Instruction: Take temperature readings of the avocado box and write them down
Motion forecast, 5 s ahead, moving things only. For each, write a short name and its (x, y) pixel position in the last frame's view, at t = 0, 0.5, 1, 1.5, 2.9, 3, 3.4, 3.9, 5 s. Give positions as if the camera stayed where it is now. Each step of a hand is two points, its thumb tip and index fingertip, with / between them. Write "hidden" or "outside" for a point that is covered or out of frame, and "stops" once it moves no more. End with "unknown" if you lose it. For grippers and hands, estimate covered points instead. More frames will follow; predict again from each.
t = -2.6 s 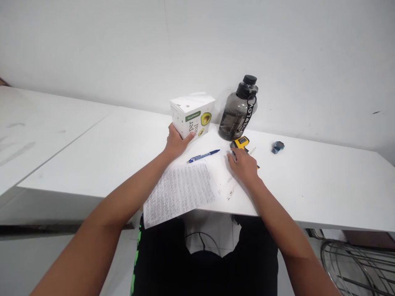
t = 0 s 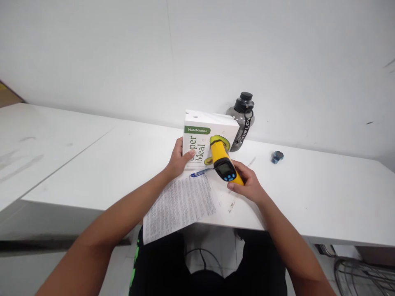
white avocado Super Meal box: (207, 141) (207, 141) (208, 141) (208, 142) (197, 133) (192, 131) (186, 130) stops
yellow infrared thermometer: (225, 164) (226, 164) (227, 163) (227, 164) (241, 156) (247, 155) (253, 153) stops
left hand: (193, 150)/(190, 139) (194, 150)/(190, 140) (194, 150)/(190, 139) (195, 151)/(191, 140) (189, 142)/(179, 134) (187, 139)/(174, 132) stops
right hand: (225, 185)/(221, 161) (228, 184)/(225, 162) (228, 184)/(226, 162) (230, 185)/(227, 162) (235, 169)/(237, 158) (239, 164)/(242, 156) (244, 161)/(248, 156) stops

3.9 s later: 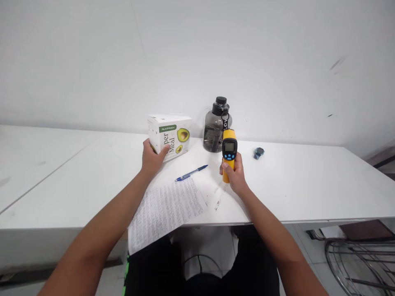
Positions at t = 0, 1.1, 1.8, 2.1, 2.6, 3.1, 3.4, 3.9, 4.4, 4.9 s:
yellow infrared thermometer: (229, 152) (231, 152) (218, 161) (224, 161) (227, 164) stops
blue pen: (192, 173) (192, 173) (192, 173) (192, 173) (187, 175) (206, 185) (203, 185) stops
right hand: (221, 162)/(227, 156) (223, 162)/(228, 155) (218, 171)/(221, 162) (222, 168)/(225, 161) (205, 174)/(203, 172) (199, 177)/(199, 186) (195, 185)/(205, 193) stops

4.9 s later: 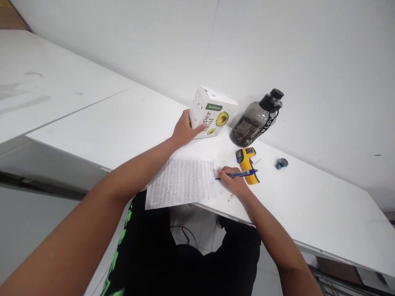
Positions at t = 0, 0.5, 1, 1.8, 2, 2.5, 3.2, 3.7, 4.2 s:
blue pen: (236, 174) (237, 174) (243, 173) (221, 173) (220, 168) (216, 157) stops
right hand: (215, 170)/(224, 181) (217, 169)/(228, 179) (223, 164)/(223, 175) (230, 167)/(225, 157) (231, 165)/(228, 155) (229, 163)/(227, 159) stops

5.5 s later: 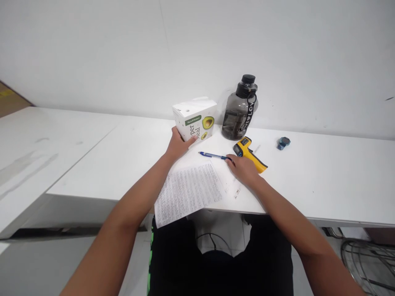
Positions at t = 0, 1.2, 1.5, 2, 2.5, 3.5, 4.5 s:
white avocado Super Meal box: (195, 121) (195, 121) (195, 122) (195, 121) (195, 121) (196, 122) (208, 132)
yellow infrared thermometer: (248, 152) (247, 148) (246, 149) (247, 149) (246, 149) (244, 147) (233, 152)
left hand: (196, 137)/(182, 129) (196, 137)/(182, 129) (196, 137)/(182, 129) (196, 137)/(182, 128) (197, 141)/(182, 129) (193, 135)/(179, 125) (193, 139)/(191, 129)
right hand: (227, 159)/(227, 157) (242, 155)/(250, 155) (241, 155)/(249, 155) (242, 155)/(249, 155) (241, 156)/(249, 156) (237, 148)/(240, 149) (227, 175)/(224, 153)

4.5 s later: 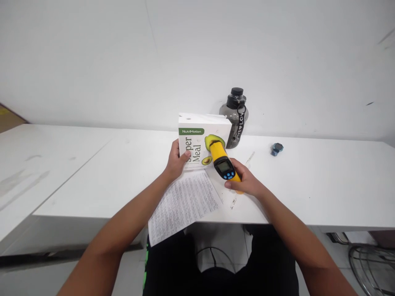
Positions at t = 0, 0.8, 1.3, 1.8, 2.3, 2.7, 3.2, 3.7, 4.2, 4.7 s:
white avocado Super Meal box: (202, 142) (202, 143) (204, 144) (203, 143) (183, 133) (178, 132) (176, 131) (174, 131) (184, 130) (190, 129)
yellow infrared thermometer: (224, 164) (223, 166) (223, 166) (223, 166) (234, 157) (241, 154) (237, 154) (235, 157) (239, 161) (239, 161)
blue pen: (211, 166) (211, 166) (211, 166) (211, 166) (211, 166) (211, 166) (211, 166) (211, 166) (208, 165) (221, 156)
left hand: (187, 151)/(185, 140) (187, 152)/(186, 141) (188, 152)/(187, 141) (187, 152)/(186, 141) (181, 140)/(168, 136) (180, 140)/(165, 136) (177, 138)/(166, 137) (174, 136)/(166, 139) (185, 142)/(171, 137) (191, 146)/(177, 139)
right hand: (221, 186)/(218, 163) (221, 188)/(216, 164) (221, 188)/(216, 164) (221, 188)/(219, 172) (224, 169)/(230, 153) (230, 163)/(236, 153) (228, 161)/(233, 151) (233, 166)/(239, 159) (224, 172)/(221, 162) (220, 165)/(221, 165)

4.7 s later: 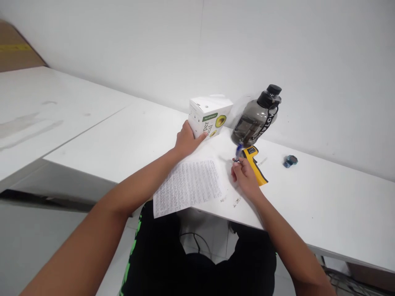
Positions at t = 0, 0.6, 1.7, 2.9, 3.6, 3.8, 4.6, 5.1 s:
yellow infrared thermometer: (253, 163) (253, 163) (253, 163) (253, 163) (253, 163) (253, 163) (249, 158) (242, 158)
blue pen: (238, 153) (239, 179) (240, 177) (242, 178) (247, 185) (235, 183) (212, 168) (212, 168)
left hand: (207, 134)/(193, 123) (209, 136)/(195, 125) (210, 138)/(196, 127) (210, 138)/(197, 126) (209, 138)/(196, 126) (208, 138)/(196, 126) (205, 133)/(197, 124) (199, 124)/(194, 124)
right hand: (233, 162)/(232, 162) (218, 173)/(225, 182) (219, 173)/(227, 182) (221, 172)/(229, 182) (223, 168)/(223, 169) (224, 168)/(224, 162) (244, 164)/(249, 157) (238, 167)/(244, 160)

